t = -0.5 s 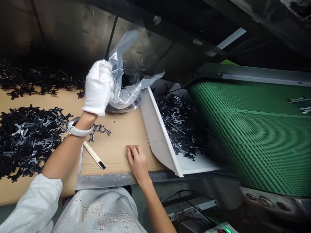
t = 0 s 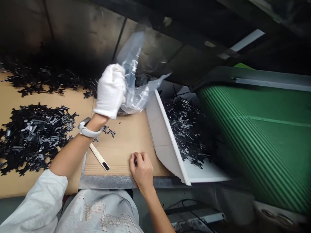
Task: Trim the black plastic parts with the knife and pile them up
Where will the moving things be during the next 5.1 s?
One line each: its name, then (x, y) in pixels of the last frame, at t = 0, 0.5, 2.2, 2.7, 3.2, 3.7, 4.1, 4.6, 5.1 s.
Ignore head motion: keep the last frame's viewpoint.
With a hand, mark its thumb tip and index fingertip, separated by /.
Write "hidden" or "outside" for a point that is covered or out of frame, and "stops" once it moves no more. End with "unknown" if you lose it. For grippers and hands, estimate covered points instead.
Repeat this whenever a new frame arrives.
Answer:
clear plastic bag of parts: (137, 79) (129, 84) hidden (140, 81) (139, 80) (138, 79) (142, 80) (146, 79) (148, 79)
pile of black plastic parts: (107, 132) hidden (103, 130) (113, 135) (146, 128) hidden hidden hidden hidden
left hand: (117, 70)/(122, 75) (127, 78)/(129, 82) unknown
right hand: (133, 155)/(132, 157) (133, 157)/(134, 165) (98, 132)/(98, 129) (108, 133)/(109, 136) (135, 120)/(138, 128) (221, 32)/(198, 44) (185, 107)/(202, 115) (175, 104)/(200, 103) (177, 108)/(199, 104)

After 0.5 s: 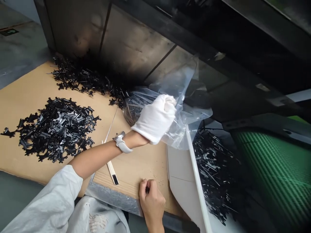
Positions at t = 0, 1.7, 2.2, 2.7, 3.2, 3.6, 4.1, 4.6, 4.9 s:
clear plastic bag of parts: (170, 107) hidden (186, 109) (185, 107) (184, 105) (187, 107) (193, 108) (196, 108) (196, 108)
pile of black plastic parts: hidden (117, 140) (123, 148) (156, 149) hidden hidden hidden hidden hidden
right hand: (145, 180)/(144, 189) (114, 140)/(114, 137) (124, 145)/(123, 148) (161, 143)/(163, 153) outside/(266, 87) (216, 145)/(235, 160) (204, 138)/(237, 146) (206, 143)/(235, 147) (213, 134)/(253, 131)

